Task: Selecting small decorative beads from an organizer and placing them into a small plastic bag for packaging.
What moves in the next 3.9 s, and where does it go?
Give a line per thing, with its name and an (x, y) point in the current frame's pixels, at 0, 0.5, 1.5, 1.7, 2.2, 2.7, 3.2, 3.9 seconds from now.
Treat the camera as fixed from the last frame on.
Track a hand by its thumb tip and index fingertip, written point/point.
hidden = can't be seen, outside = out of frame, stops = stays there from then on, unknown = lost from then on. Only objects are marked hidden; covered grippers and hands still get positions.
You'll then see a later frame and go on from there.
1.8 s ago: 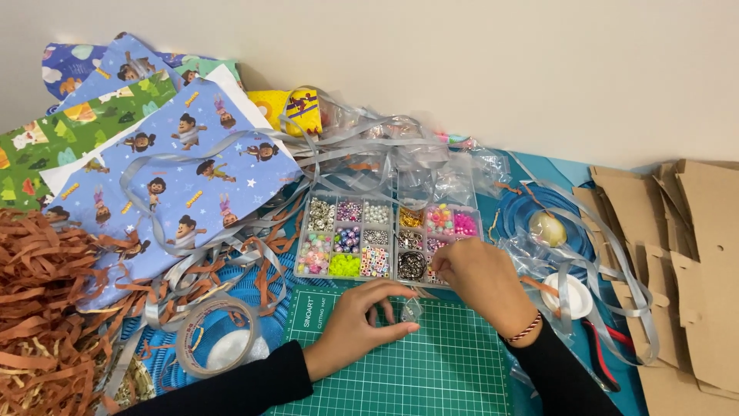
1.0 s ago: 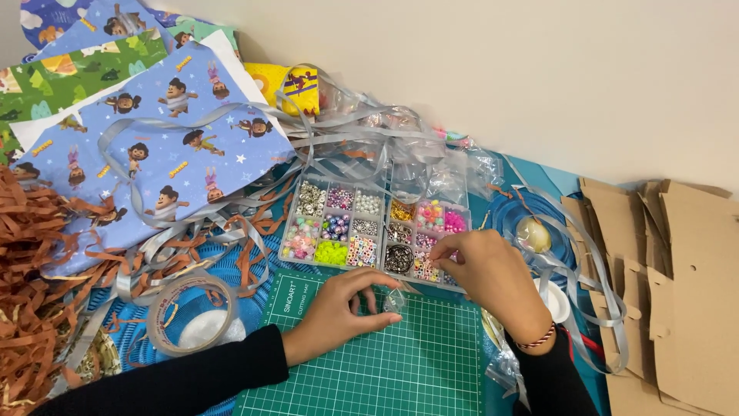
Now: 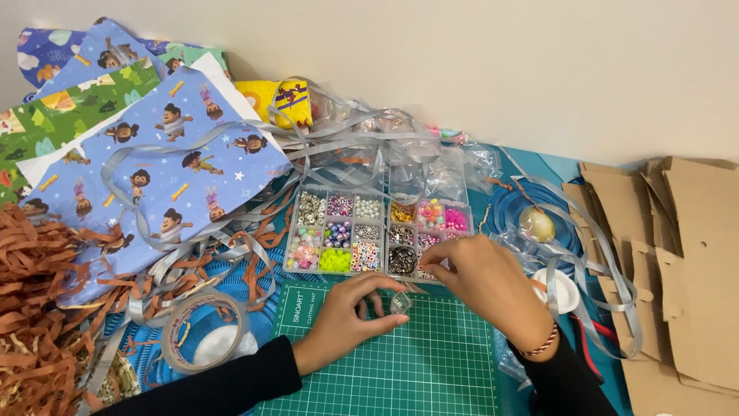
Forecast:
right hand: (428, 267)/(422, 270) (446, 256)/(437, 265) (421, 265)/(429, 270) (426, 261)/(430, 267) (428, 258)/(428, 271) (432, 260)/(425, 271) (402, 288)/(397, 282) (435, 256)/(431, 254)

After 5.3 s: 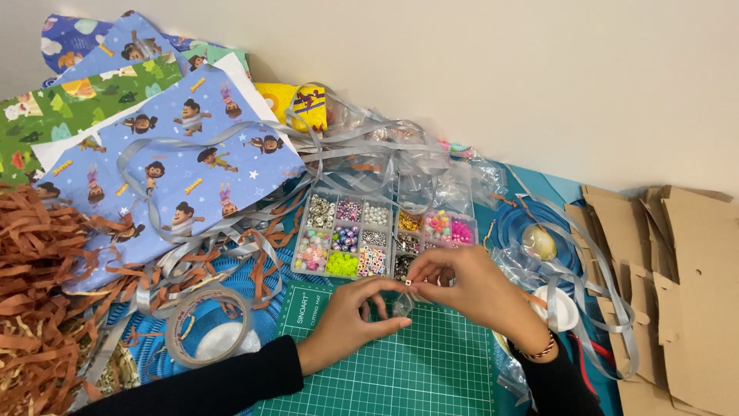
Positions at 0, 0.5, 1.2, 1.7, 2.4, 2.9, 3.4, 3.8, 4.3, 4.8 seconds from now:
small clear plastic bag: (402, 305) (399, 308) (387, 308) (388, 302) (390, 301) (395, 306) (392, 296) (393, 300) stops
left hand: (408, 322)/(409, 290) (407, 322)/(407, 292) (393, 315)/(396, 299) (394, 310)/(397, 293) (395, 310)/(398, 295) (402, 319)/(401, 295) (400, 309)/(397, 281) (399, 313)/(399, 285) stops
right hand: (411, 286)/(406, 284) (406, 298)/(400, 294) (406, 276)/(401, 278) (402, 266)/(405, 273) (396, 271)/(397, 274) (395, 276)/(398, 278) (400, 288)/(396, 282) (443, 278)/(439, 274) (450, 271)/(450, 292) (426, 271)/(420, 274)

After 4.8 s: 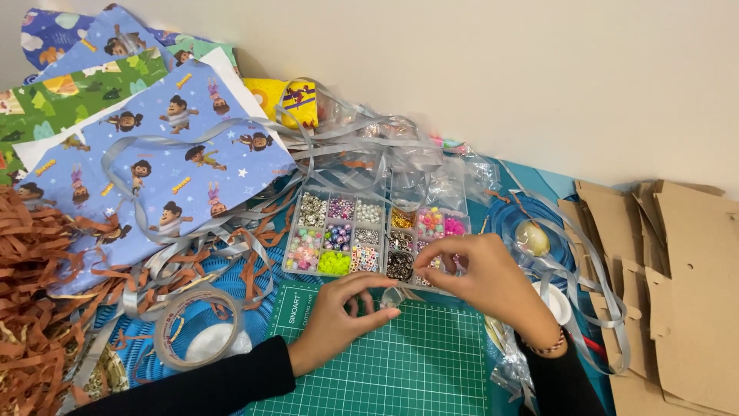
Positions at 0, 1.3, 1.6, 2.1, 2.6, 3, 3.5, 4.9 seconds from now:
white cube bead with yellow mark: hidden hidden hidden (411, 286) (394, 293) hidden hidden hidden
left hand: (393, 311)/(397, 284) (395, 317)/(397, 286) (395, 318)/(399, 286) (396, 317)/(399, 287) (397, 318)/(398, 286) (372, 288)/(392, 274) (387, 299)/(382, 293) (385, 302)/(384, 291)
right hand: (419, 270)/(413, 273) (429, 272)/(423, 273) (424, 272)/(423, 276) (412, 292)/(410, 289) (401, 303)/(392, 291) (385, 320)/(382, 291) (381, 305)/(383, 306) (397, 302)/(388, 312)

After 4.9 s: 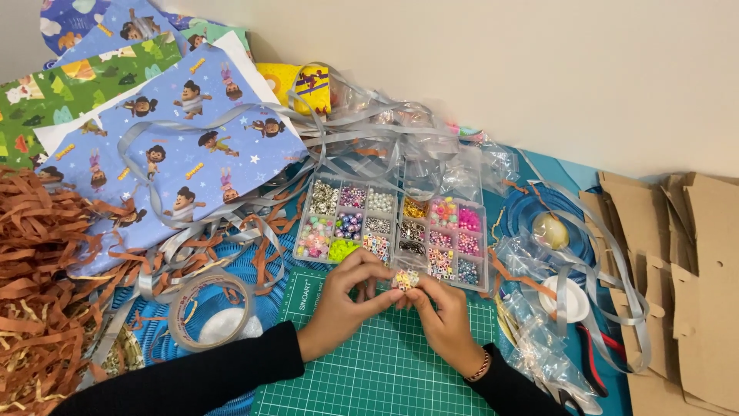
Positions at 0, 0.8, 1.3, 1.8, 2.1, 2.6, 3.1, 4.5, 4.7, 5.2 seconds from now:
small clear plastic bag: (405, 280) (403, 287) (400, 290) (405, 294) (404, 294) (400, 303) (405, 296) (400, 303) (399, 305) (394, 301)
left hand: (397, 292)/(396, 280) (404, 300)/(406, 286) (403, 299)/(406, 295) (402, 294)/(407, 302) (400, 293)/(412, 287) (399, 293)/(412, 290) (412, 317)/(396, 324) (400, 294)/(405, 296) (401, 299)/(405, 295) (397, 299)/(391, 304)
right hand: (409, 292)/(400, 302) (418, 285)/(410, 275) (416, 287)/(407, 279) (421, 287)/(408, 282) (416, 287)/(406, 284) (409, 291)/(406, 285) (423, 284)/(416, 276) (410, 293)/(407, 284) (407, 293)/(405, 284) (396, 306)/(394, 294)

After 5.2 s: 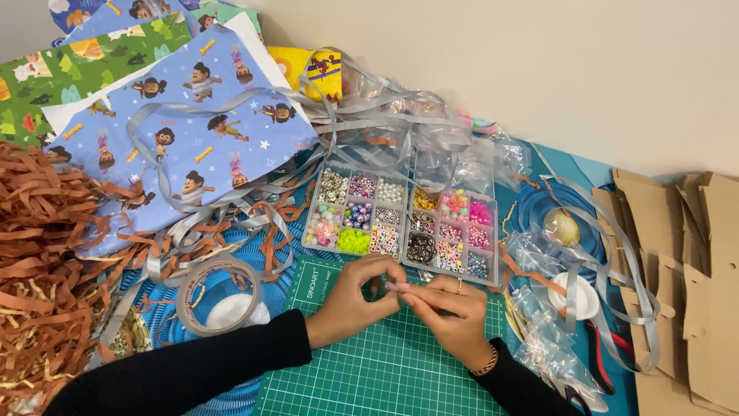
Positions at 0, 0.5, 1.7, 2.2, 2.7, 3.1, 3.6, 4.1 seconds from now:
left hand: (405, 291)/(400, 295) (403, 288)/(404, 285) (410, 288)/(409, 287) (401, 300)/(400, 295) (406, 288)/(404, 288) (406, 284)/(409, 282) (408, 288)/(404, 289) (410, 291)/(405, 289)
right hand: (405, 297)/(403, 286) (415, 288)/(412, 276) (421, 279)/(418, 276) (405, 294)/(406, 292) (426, 283)/(425, 281) (422, 284)/(419, 276) (420, 284)/(420, 274) (419, 286)/(422, 285)

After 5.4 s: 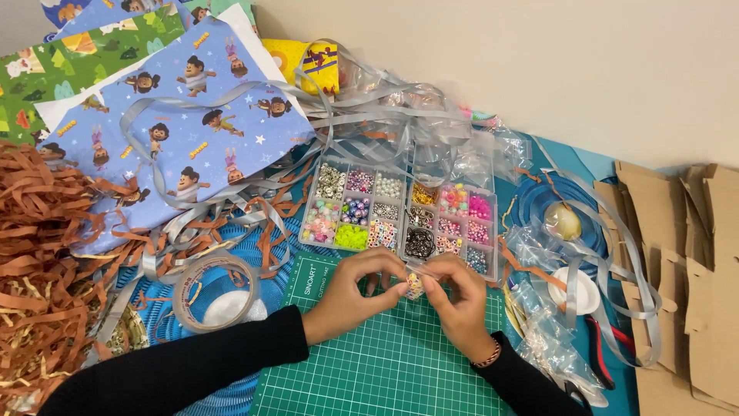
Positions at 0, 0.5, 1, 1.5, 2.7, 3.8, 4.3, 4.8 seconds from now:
left hand: (407, 286)/(408, 285) (398, 278)/(399, 282) (401, 272)/(398, 281) (397, 269)/(395, 275) (402, 278)/(412, 274) (400, 283)/(411, 269) (410, 296)/(412, 276) (407, 287)/(410, 275)
right hand: (424, 278)/(418, 273) (422, 279)/(415, 274) (436, 280)/(427, 268) (418, 277)/(415, 293) (437, 276)/(415, 270) (430, 290)/(427, 294) (432, 284)/(419, 288) (425, 284)/(413, 286)

